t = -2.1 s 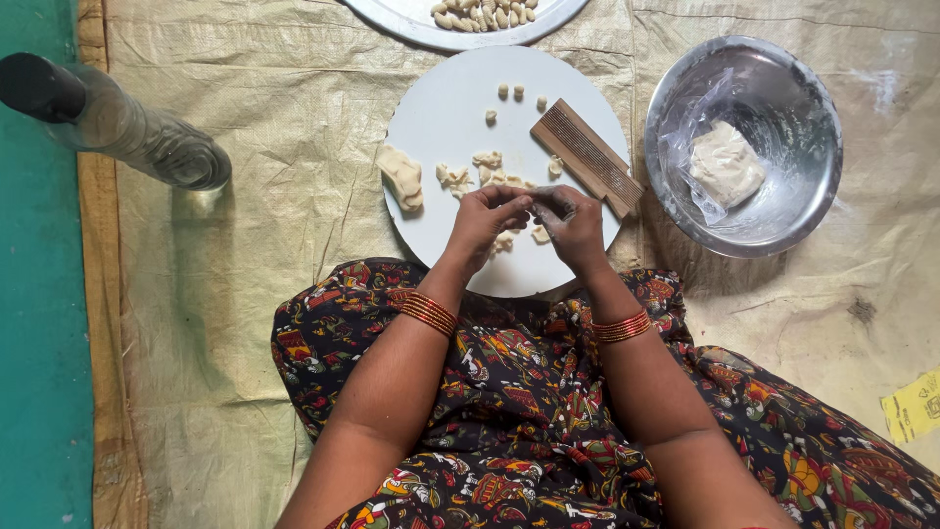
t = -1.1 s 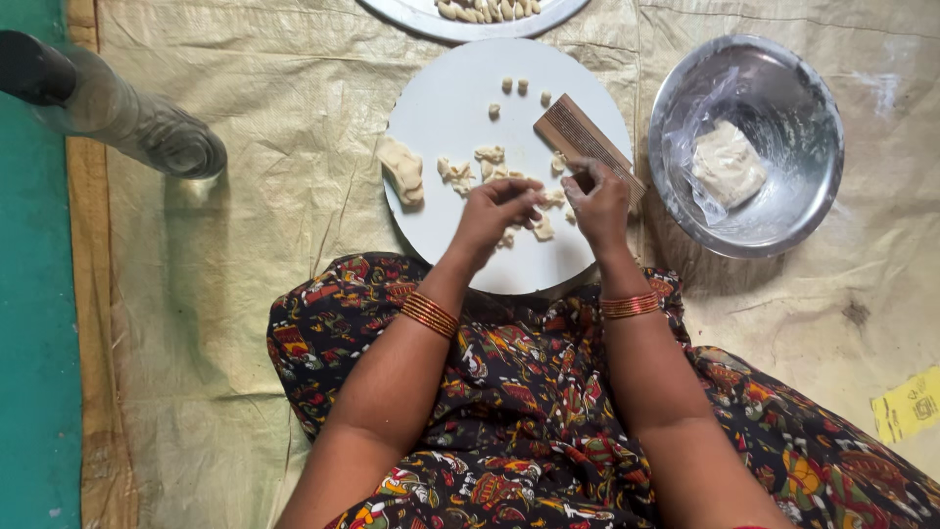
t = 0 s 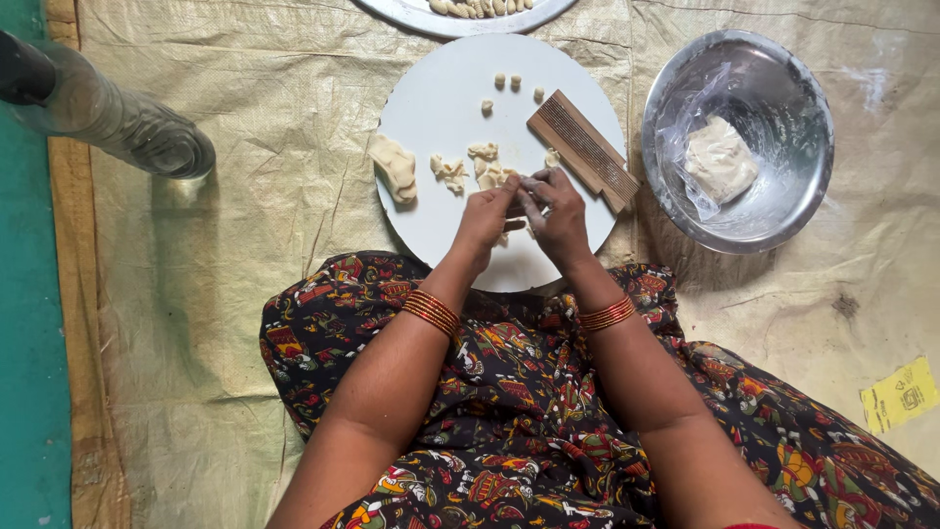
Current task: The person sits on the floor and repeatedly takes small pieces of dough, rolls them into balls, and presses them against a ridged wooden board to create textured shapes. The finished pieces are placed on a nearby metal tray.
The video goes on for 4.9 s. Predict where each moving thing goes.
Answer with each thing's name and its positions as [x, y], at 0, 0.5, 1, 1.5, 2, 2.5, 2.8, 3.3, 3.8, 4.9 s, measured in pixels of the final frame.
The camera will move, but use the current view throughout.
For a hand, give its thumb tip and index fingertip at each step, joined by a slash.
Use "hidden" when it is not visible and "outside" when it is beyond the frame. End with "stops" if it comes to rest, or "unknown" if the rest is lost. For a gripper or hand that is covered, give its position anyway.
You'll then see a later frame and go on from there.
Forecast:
small dough ball: [517, 181] [483, 133] stops
small dough ball: hidden hidden [535, 190] [524, 193] [531, 187] [520, 185] [519, 195] [510, 189] [518, 194] [492, 207]
left hand: [514, 177]/[523, 205] [496, 174]/[495, 166] [510, 193]/[510, 175] [524, 200]/[525, 190] [521, 194]/[525, 190] [503, 186]/[509, 172] [508, 189]/[522, 175] [512, 188]/[513, 182] [512, 192]/[521, 191] [446, 159]/[494, 142]
right hand: [523, 195]/[522, 180] [551, 155]/[543, 148] [536, 192]/[541, 187] [530, 198]/[527, 185] [554, 187]/[553, 174] [540, 193]/[537, 183] [525, 201]/[523, 192] [519, 208]/[517, 185] [524, 201]/[528, 195] [482, 227]/[494, 182]

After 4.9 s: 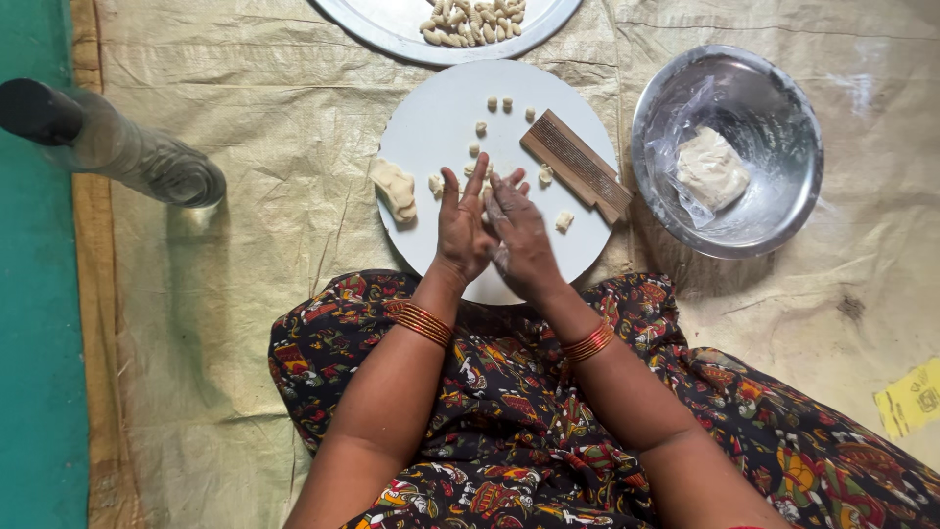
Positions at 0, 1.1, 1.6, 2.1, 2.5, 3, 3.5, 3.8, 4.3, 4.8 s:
small dough ball: [486, 219] [469, 224] [463, 221] [471, 226] [517, 201] [514, 206] [518, 209] [514, 197] stops
left hand: [438, 175]/[485, 157] [396, 177]/[454, 144] [397, 171]/[464, 137] [401, 172]/[476, 140] [507, 200]/[515, 191] [510, 202]/[516, 199] [519, 207]/[516, 199] [512, 204]/[513, 193] [507, 197]/[506, 187] [501, 194]/[508, 184]
right hand: [478, 239]/[486, 195] [465, 275]/[469, 204] [474, 282]/[470, 209] [470, 259]/[465, 233] [525, 208]/[524, 194] [520, 215]/[520, 199] [520, 217]/[526, 212] [557, 197]/[567, 184] [537, 217]/[531, 201] [513, 209]/[512, 200]

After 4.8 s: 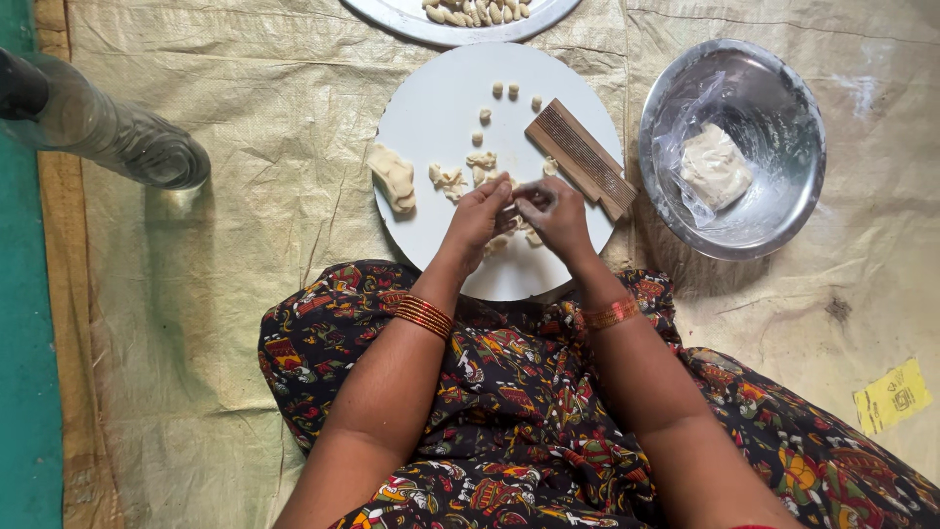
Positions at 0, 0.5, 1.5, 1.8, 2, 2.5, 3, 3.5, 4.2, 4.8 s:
small dough ball: [513, 191] [500, 120] stops
small dough ball: hidden [526, 212] [538, 206] [537, 207] [539, 197] [536, 195] [542, 204] [542, 194] [546, 212] [501, 225]
left hand: [506, 185]/[512, 175] [488, 176]/[493, 168] [522, 204]/[520, 199] [532, 211]/[527, 205] [522, 198]/[525, 190] [521, 198]/[524, 190] [526, 201]/[528, 202] [510, 194]/[521, 183] [515, 176]/[551, 204] [449, 175]/[508, 160]
right hand: [517, 201]/[516, 192] [528, 227]/[527, 211] [524, 208]/[529, 200] [542, 195]/[542, 190] [556, 201]/[558, 192] [539, 206]/[540, 183] [533, 209]/[535, 199] [559, 187]/[561, 187] [523, 191]/[540, 140] [487, 240]/[506, 177]

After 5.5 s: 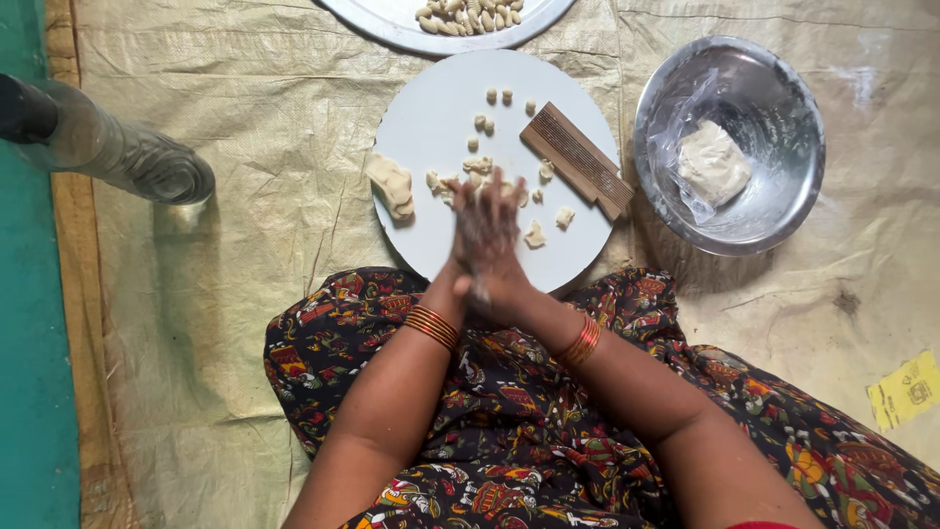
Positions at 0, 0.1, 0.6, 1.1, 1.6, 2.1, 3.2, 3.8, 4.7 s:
small dough ball: [477, 235] [477, 231] [484, 219] [503, 117] stops
small dough piece: [545, 172] [545, 172] [545, 172] [547, 172] [548, 172] [515, 190] [517, 206] [523, 202] [454, 224]
left hand: [447, 179]/[503, 153] [431, 171]/[498, 155] [426, 171]/[489, 156] [428, 172]/[482, 161] [440, 167]/[486, 161] [507, 194]/[510, 187] [516, 204]/[517, 205] [496, 176]/[509, 168] [392, 177]/[446, 144]
right hand: [465, 280]/[471, 204] [443, 261]/[465, 202] [496, 232]/[487, 214] [546, 170]/[541, 160] [546, 174]/[553, 167] [517, 200]/[521, 185] [552, 194]/[550, 189] [527, 206]/[525, 193] [458, 289]/[456, 208]

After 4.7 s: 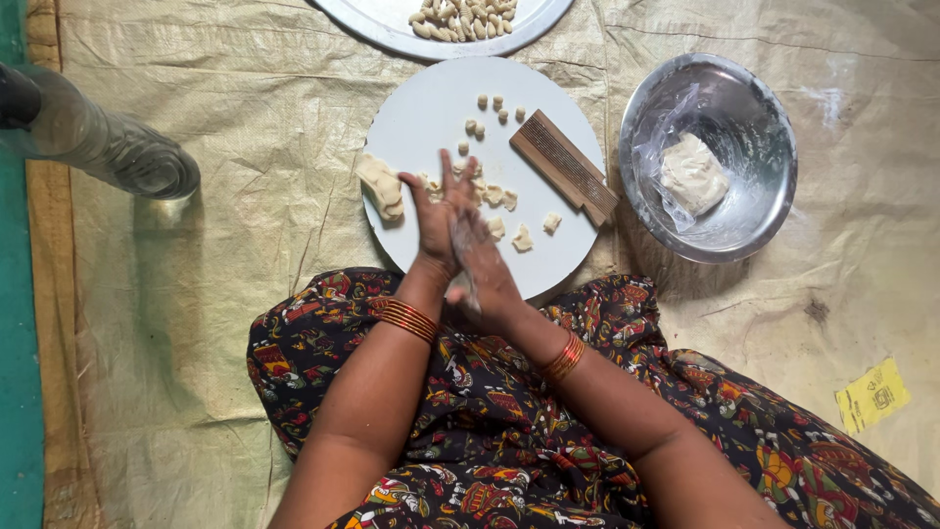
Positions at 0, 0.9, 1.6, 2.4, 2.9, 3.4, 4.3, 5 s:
small dough piece: [454, 228] [476, 222] [480, 217] [467, 229] [519, 169] [566, 164] stops
small dough piece: hidden hidden hidden [515, 202] [515, 202] [512, 204] [478, 220] [471, 213]
left hand: [392, 180]/[445, 150] [408, 179]/[463, 148] [408, 174]/[462, 146] [414, 177]/[458, 153] [407, 173]/[454, 163] [430, 169]/[473, 165] [406, 173]/[471, 145] [409, 167]/[469, 143]
right hand: [456, 292]/[455, 213] [467, 273]/[475, 201] [471, 270]/[480, 200] [475, 272]/[463, 215] [518, 183]/[516, 173] [509, 209]/[512, 202] [472, 267]/[478, 198] [460, 267]/[472, 187]

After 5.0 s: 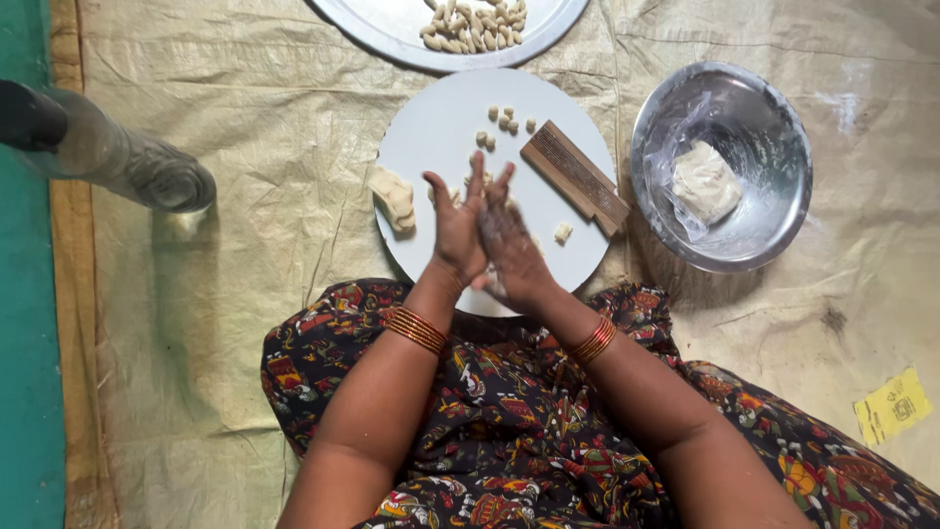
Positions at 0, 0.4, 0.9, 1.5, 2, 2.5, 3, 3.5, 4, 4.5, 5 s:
small dough piece: [482, 228] [453, 204] [492, 234] [523, 251] [516, 255] [491, 256] [519, 232] hidden hidden hidden hidden
left hand: [421, 182]/[480, 158] [435, 155]/[468, 165] [483, 200]/[501, 201] [516, 212]/[537, 208] [512, 212]/[532, 210] [462, 214]/[493, 203] [489, 244]/[503, 240] [280, 394]/[259, 386] [355, 418]/[322, 397] [329, 406]/[325, 377] [321, 408]/[310, 379]
right hand: [471, 281]/[483, 201] [485, 194]/[493, 143] [560, 76]/[571, 48] [582, 31]/[596, 27] [594, 36]/[597, 27] [502, 253]/[495, 232] [516, 224]/[519, 215] [616, 200]/[609, 202] [668, 148]/[664, 142] [525, 188]/[519, 173] [468, 291]/[466, 286]

